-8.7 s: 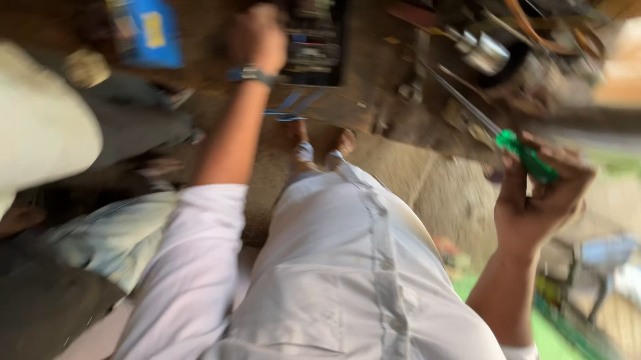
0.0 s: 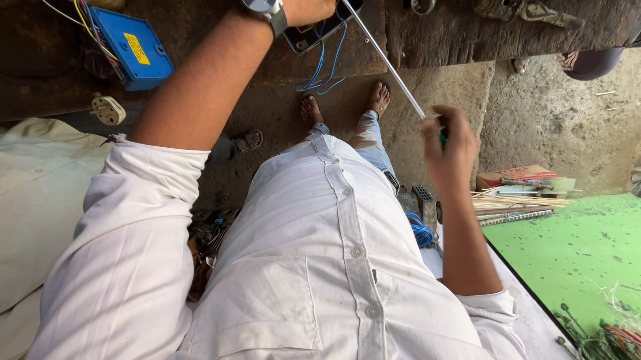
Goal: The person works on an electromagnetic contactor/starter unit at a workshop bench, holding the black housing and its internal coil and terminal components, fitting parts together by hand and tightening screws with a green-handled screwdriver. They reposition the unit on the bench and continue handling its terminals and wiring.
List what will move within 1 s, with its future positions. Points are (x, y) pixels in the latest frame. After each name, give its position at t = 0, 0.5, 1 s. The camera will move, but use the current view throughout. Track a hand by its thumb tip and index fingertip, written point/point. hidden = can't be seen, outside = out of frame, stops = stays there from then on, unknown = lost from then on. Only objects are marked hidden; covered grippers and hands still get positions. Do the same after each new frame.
right hand: (421, 122)/(428, 123) (414, 122)/(420, 124) (427, 134)/(432, 134)

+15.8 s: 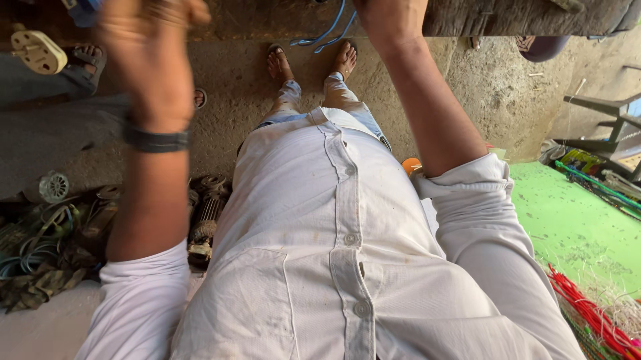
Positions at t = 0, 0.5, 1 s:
left hand: outside (239, 7)/(251, 5) (258, 14)/(266, 7)

